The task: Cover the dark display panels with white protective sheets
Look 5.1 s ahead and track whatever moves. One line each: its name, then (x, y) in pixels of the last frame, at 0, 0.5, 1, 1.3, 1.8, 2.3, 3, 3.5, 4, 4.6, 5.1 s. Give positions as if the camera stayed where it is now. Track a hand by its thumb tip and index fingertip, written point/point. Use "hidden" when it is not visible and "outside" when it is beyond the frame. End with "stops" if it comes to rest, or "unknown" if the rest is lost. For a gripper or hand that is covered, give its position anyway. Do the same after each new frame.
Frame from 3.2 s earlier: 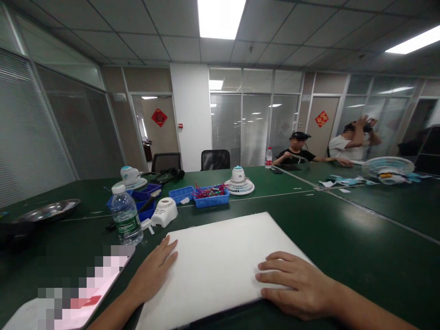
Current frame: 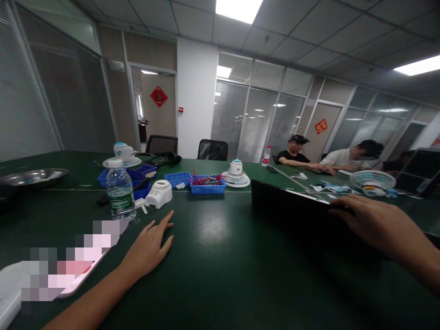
dark display panel: (313, 220) (327, 215) (257, 268) (213, 263) (214, 253) (214, 253) (214, 253) (214, 253) hidden hidden hidden
opaque white sheet: hidden hidden (340, 241) (340, 241) (337, 234) (263, 250) (224, 247) (222, 243) stops
translucent film sheet: hidden hidden hidden hidden hidden hidden hidden hidden hidden (314, 226) (259, 209)
left hand: (173, 236)/(173, 211) (172, 236)/(172, 213) (163, 221)/(171, 216) (173, 229)/(175, 230) (175, 234)/(169, 223) (172, 230)/(173, 222) (172, 234)/(168, 236) (179, 244)/(183, 235) (174, 242)/(177, 239) (165, 233)/(167, 233) (170, 237)/(170, 222)
right hand: (336, 212)/(332, 205) (337, 201)/(336, 197) (296, 297)/(275, 281) (260, 273)/(251, 251) (293, 218)/(291, 217) (246, 271)/(240, 266) (287, 224)/(295, 222) (288, 223)/(297, 218) (295, 223)/(303, 224) (291, 223)/(299, 224) (276, 228)/(276, 225)

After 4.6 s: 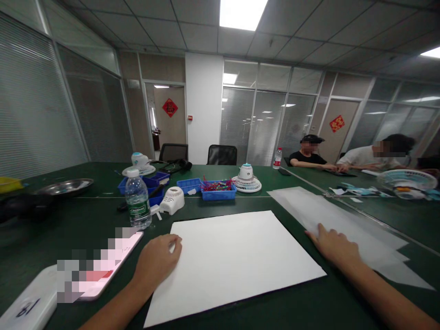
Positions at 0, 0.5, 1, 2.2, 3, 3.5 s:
translucent film sheet: (337, 234) (272, 216) (220, 268) (228, 253) (234, 253) (234, 253)
left hand: (179, 240)/(180, 240) (183, 244)/(183, 229) (178, 233)/(181, 228) (180, 240)/(185, 235) stops
right hand: (309, 231)/(319, 232) (293, 237)/(292, 233) (291, 266)/(272, 253) (286, 293)/(275, 264) (309, 231)/(315, 226) (317, 234)/(318, 239)

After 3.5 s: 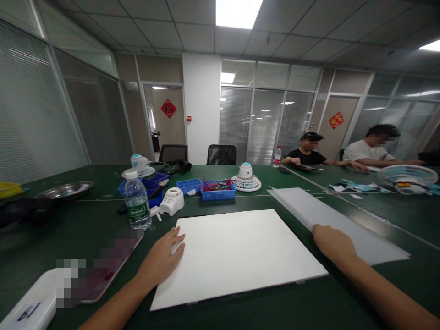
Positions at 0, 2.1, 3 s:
translucent film sheet: (333, 221) (225, 258) (235, 248)

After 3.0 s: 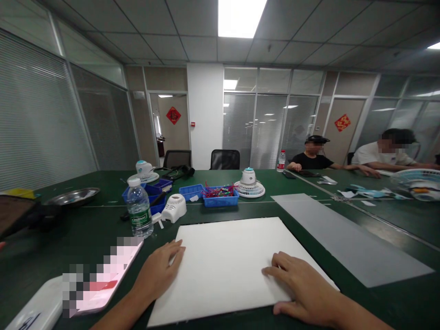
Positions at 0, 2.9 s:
translucent film sheet: (235, 263) (237, 250)
right hand: (275, 316)/(265, 277) (275, 289)/(269, 270)

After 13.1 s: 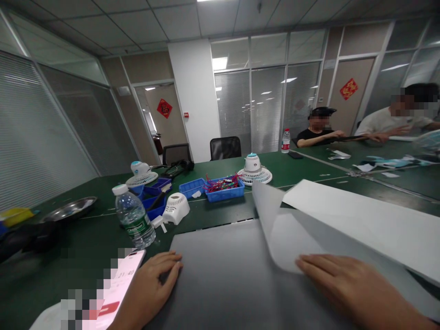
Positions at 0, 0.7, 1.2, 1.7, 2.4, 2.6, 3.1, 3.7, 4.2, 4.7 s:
opaque white sheet: (368, 218) (368, 218) (368, 218) (368, 218) (357, 225) (308, 244) (245, 274) (245, 275) (245, 275) (251, 263)
translucent film sheet: hidden (384, 229) (355, 230) (254, 275) (243, 278) (243, 278) hidden hidden hidden hidden
translucent film sheet: (320, 247) (255, 278) (255, 278) hidden hidden hidden hidden hidden hidden hidden
left hand: (181, 267)/(184, 265) (180, 268)/(189, 252) (179, 266)/(184, 252) (182, 267)/(180, 243) (178, 264)/(182, 253) (178, 262)/(182, 252) (180, 269)/(182, 248) (175, 269)/(182, 247) (169, 262)/(179, 246) (182, 271)/(185, 248)
right hand: (324, 276)/(299, 266) (327, 238)/(323, 212) (340, 237)/(328, 230) (303, 302)/(281, 261) (332, 238)/(330, 237) (306, 278)/(299, 269) (306, 279)/(290, 246) outside/(272, 291) outside unknown

